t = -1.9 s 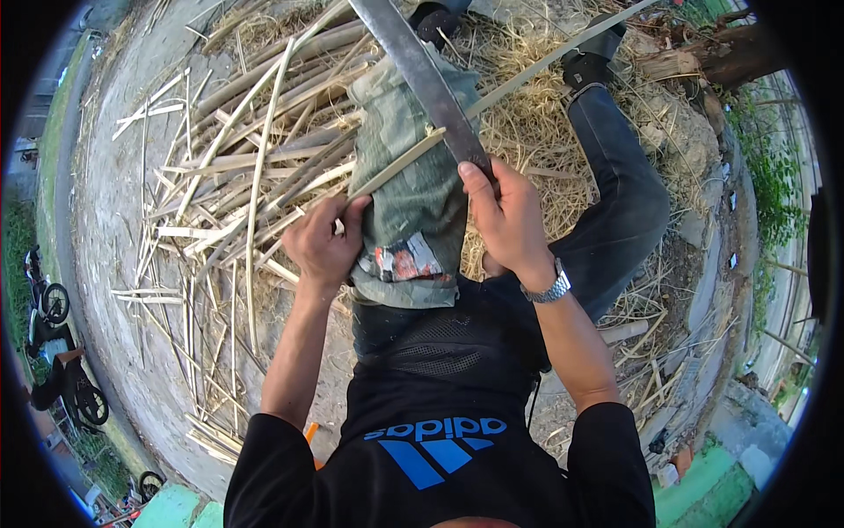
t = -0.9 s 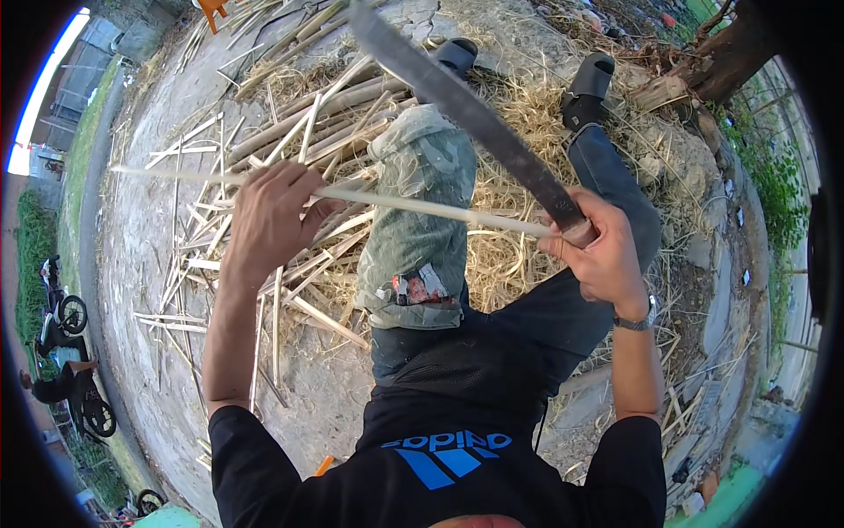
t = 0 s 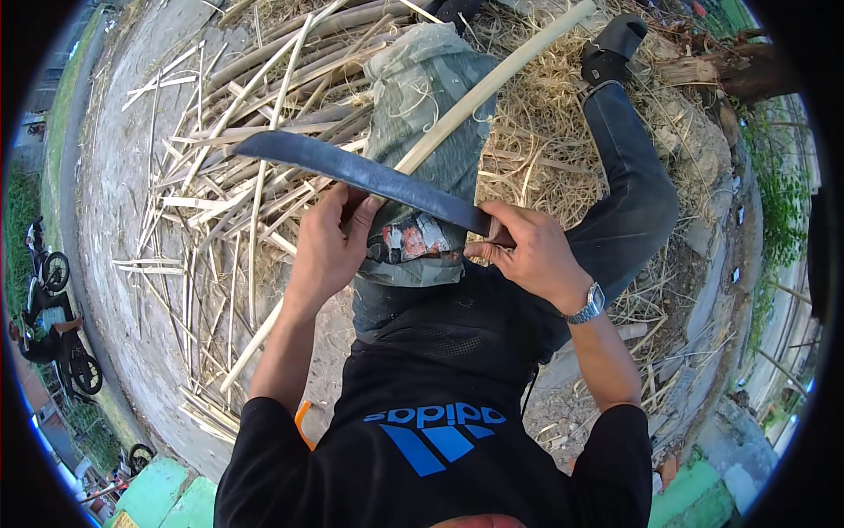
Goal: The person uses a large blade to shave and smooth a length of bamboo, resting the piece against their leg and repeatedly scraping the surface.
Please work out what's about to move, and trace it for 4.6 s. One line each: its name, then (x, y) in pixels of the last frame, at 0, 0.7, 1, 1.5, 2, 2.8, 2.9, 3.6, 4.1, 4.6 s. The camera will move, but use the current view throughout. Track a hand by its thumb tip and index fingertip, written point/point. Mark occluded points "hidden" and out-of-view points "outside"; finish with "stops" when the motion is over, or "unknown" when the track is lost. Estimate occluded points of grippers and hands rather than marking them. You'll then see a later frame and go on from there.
large dark machete: (389, 185) (540, 78) (536, 67) (483, 76) (432, 93) (447, 120) (410, 145) (522, 63) (431, 157) (468, 133)
long thin bamboo strip: (406, 166) (419, 164) (415, 156) (413, 162) (404, 171) (413, 194) (416, 192) (411, 189) stops
left hand: (374, 193)/(368, 190) (383, 203)/(374, 237) (375, 195)/(368, 232) (379, 184)/(371, 225) (376, 188)/(366, 229) (403, 202)/(388, 220) (402, 201)/(388, 215) (401, 200)/(391, 200) (368, 207)/(359, 200) (304, 260)/(308, 259)
right hand: (471, 252)/(485, 208) (547, 128)/(553, 140) (521, 118)/(534, 128) (489, 125)/(509, 141) (476, 145)/(495, 147) (488, 207)/(502, 199) (466, 215)/(489, 202) (536, 143)/(544, 167) (457, 215)/(492, 217) (491, 203)/(516, 216)

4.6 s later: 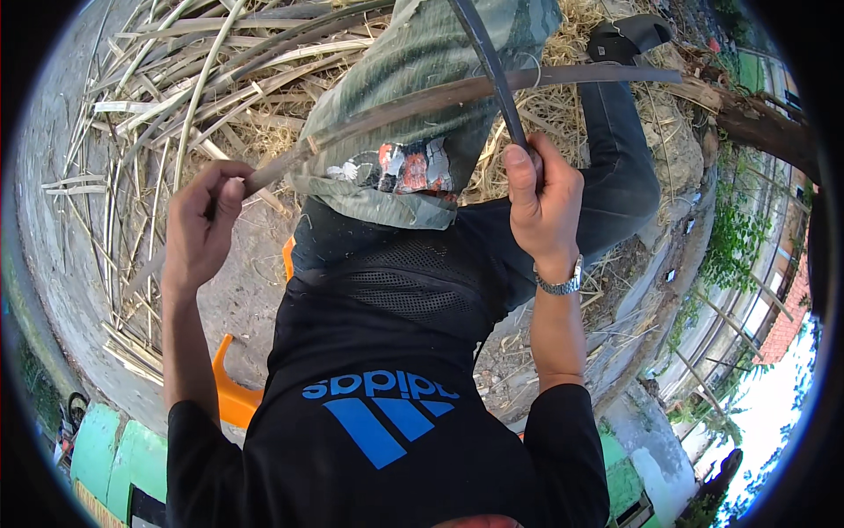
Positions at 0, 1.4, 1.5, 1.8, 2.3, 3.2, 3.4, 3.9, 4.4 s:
large dark machete: (489, 59) (532, 39) (465, 52) (666, 64) (608, 57) (398, 84) (523, 10) (706, 98) (664, 95)
long thin bamboo strip: (389, 111) (419, 93) (424, 94) (472, 96) (491, 93) (496, 95) (477, 69) (478, 79) (480, 80)
left hand: (242, 176)/(246, 175) (323, 148)/(300, 195) (314, 153)/(292, 199) (272, 179)/(250, 219) (274, 162)/(255, 200) (266, 153)/(250, 197) (267, 153)/(250, 196) (249, 148)/(237, 190) (259, 157)/(236, 189)
right hand: (498, 144)/(514, 166) (564, 82)/(566, 106) (514, 107)/(530, 121) (656, 76)/(639, 101) (612, 140)/(582, 151) (477, 175)/(499, 183) (561, 105)/(562, 126) (683, 130)/(650, 128) (641, 135)/(618, 125)

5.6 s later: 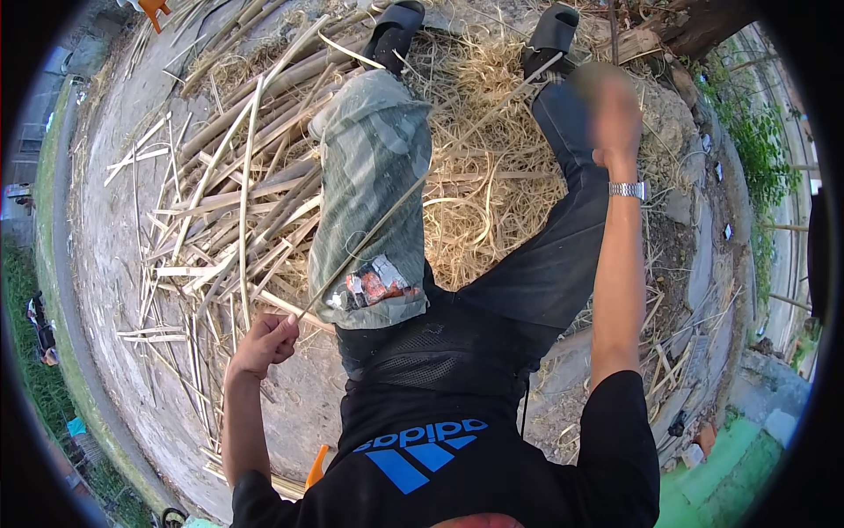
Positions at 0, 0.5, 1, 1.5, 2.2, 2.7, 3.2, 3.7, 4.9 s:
large dark machete: (613, 33) (437, 82) (521, 50) (606, 54) (510, 97) (527, 81) (453, 104) (347, 163) (450, 95)
long thin bamboo strip: (418, 183) (413, 168) (412, 173) (359, 173) (384, 201) (383, 192) (390, 189) (404, 178) (393, 183)
left hand: (292, 310)/(287, 337) (291, 310)/(285, 340) (290, 308)/(284, 337) (303, 267)/(311, 267) (212, 329)/(205, 315) (252, 270)/(247, 268) (275, 260)/(266, 263) (298, 248)/(288, 251) (299, 249)/(293, 250)
right hand: (610, 75)/(594, 94) (511, 140)/(523, 147) (553, 96)/(558, 108) (561, 122)/(559, 110) (515, 153)/(494, 158) (529, 138)/(518, 158) (485, 164)/(484, 179) (421, 211)/(428, 225) (468, 175)/(465, 189)

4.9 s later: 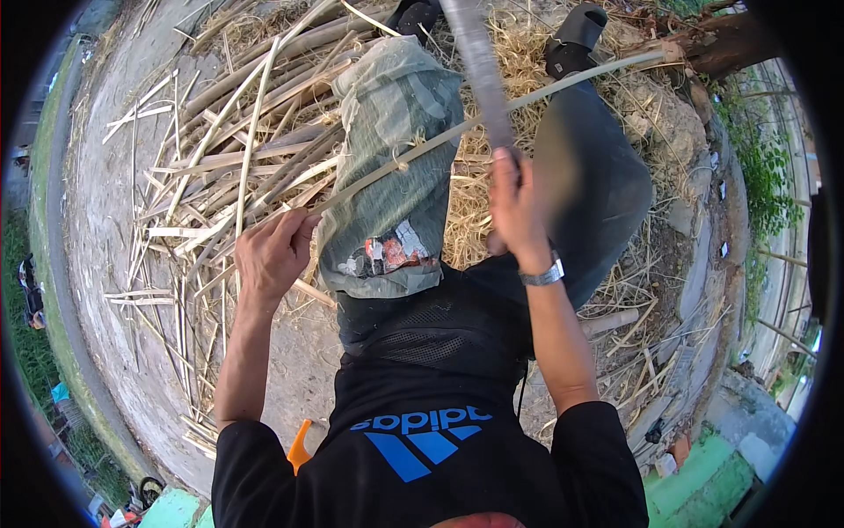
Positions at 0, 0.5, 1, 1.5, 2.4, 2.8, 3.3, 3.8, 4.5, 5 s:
large dark machete: (483, 73) (550, 64) (499, 66) (529, 54) (624, 43) (525, 63) (530, 59) (561, 61) (554, 58) (527, 60)
long thin bamboo strip: (415, 153) (413, 145) (409, 142) (410, 138) (417, 138) (414, 131) (413, 135) (413, 134) (414, 132) (421, 133)
left hand: (310, 212)/(303, 212) (298, 221)/(291, 230) (300, 210)/(289, 226) (297, 203)/(290, 232) (270, 192)/(259, 230) (271, 191)/(256, 235) (284, 192)/(267, 232) (298, 188)/(285, 228) (299, 180)/(280, 219) (307, 174)/(286, 216)
right hand: (493, 153)/(487, 168) (543, 122)/(532, 141) (499, 113)/(496, 129) (517, 98)/(507, 115) (611, 78)/(591, 93) (538, 95)/(526, 119) (535, 95)/(519, 122) (539, 105)/(525, 129) (538, 89)/(522, 118) (514, 94)/(507, 120)

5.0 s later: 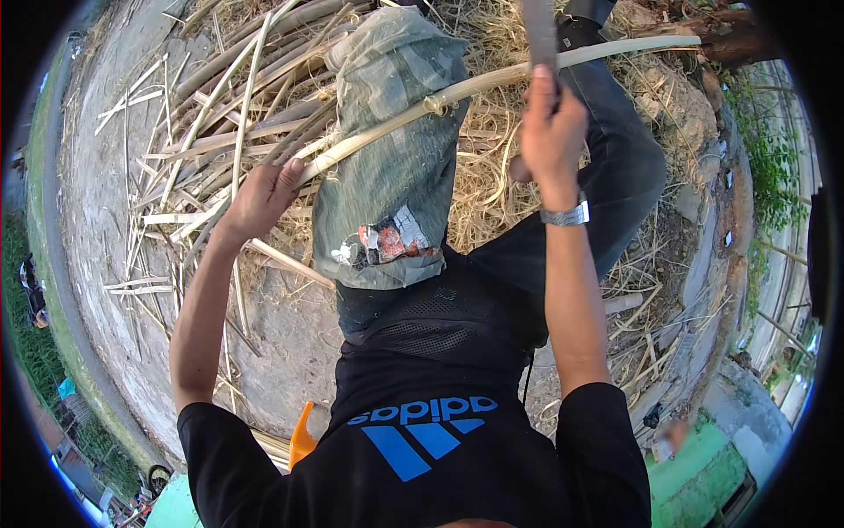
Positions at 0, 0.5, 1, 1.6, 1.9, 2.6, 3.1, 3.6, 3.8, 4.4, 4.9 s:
large dark machete: (541, 33) (450, 48) (463, 47) (418, 47) (444, 47) (516, 45) (684, 44) (557, 27) (551, 28) (343, 119) (347, 129)
long thin bamboo strip: (422, 108) (425, 107) (415, 106) (420, 105) (426, 104) (408, 110) (186, 48) (244, 142) (343, 158) (376, 139) (377, 144)
left hand: (299, 156)/(278, 201) (291, 157)/(272, 200) (298, 165)/(287, 208) (304, 163)/(292, 205) (315, 158)/(298, 206) (331, 157)/(315, 208) (185, 100)/(248, 117) (323, 240)/(338, 205) (221, 190)/(198, 155) (342, 195)/(352, 194) (360, 187)/(367, 195)
right hand: (526, 69)/(517, 97) (485, 89)/(483, 115) (486, 89)/(487, 114) (455, 109)/(457, 129) (475, 105)/(472, 132) (515, 120)/(499, 158) (533, 143)/(538, 138) (525, 145)/(546, 139) (549, 132)/(565, 127) (430, 186)/(448, 164) (412, 180)/(459, 177)

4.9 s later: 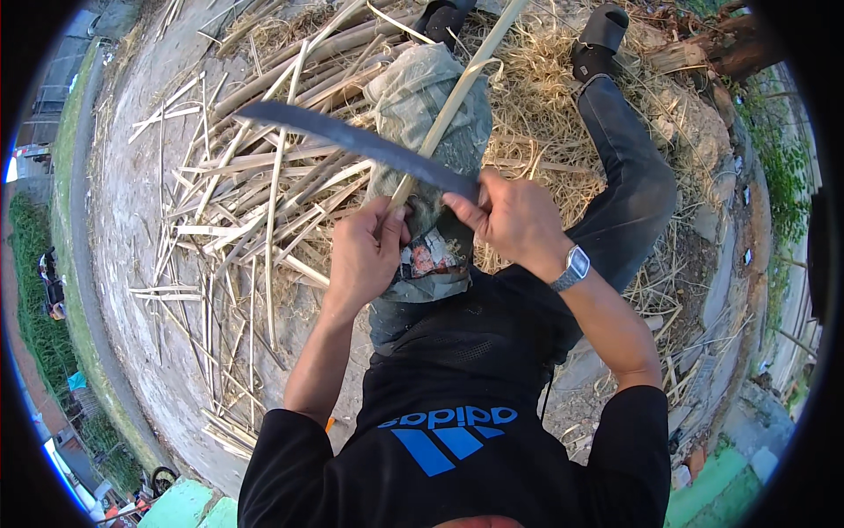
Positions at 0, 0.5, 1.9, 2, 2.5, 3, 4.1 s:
large dark machete: (389, 154) (428, 90) (434, 128) (434, 128) (431, 124) (388, 162) (408, 119)
long thin bamboo strip: (415, 169) (417, 171) (425, 110) (425, 110) (430, 106) (413, 162) (412, 173)
left hand: (399, 207)/(405, 215) (399, 209)/(404, 213) (335, 263)/(341, 267) (335, 262)/(341, 266) (342, 255)/(341, 268) (375, 220)/(367, 234) (365, 235)/(357, 246)
right hand: (447, 203)/(488, 201) (467, 166)/(504, 182) (481, 131)/(487, 128) (483, 132)/(489, 130) (471, 150)/(489, 129) (445, 203)/(485, 197) (473, 166)/(507, 170)

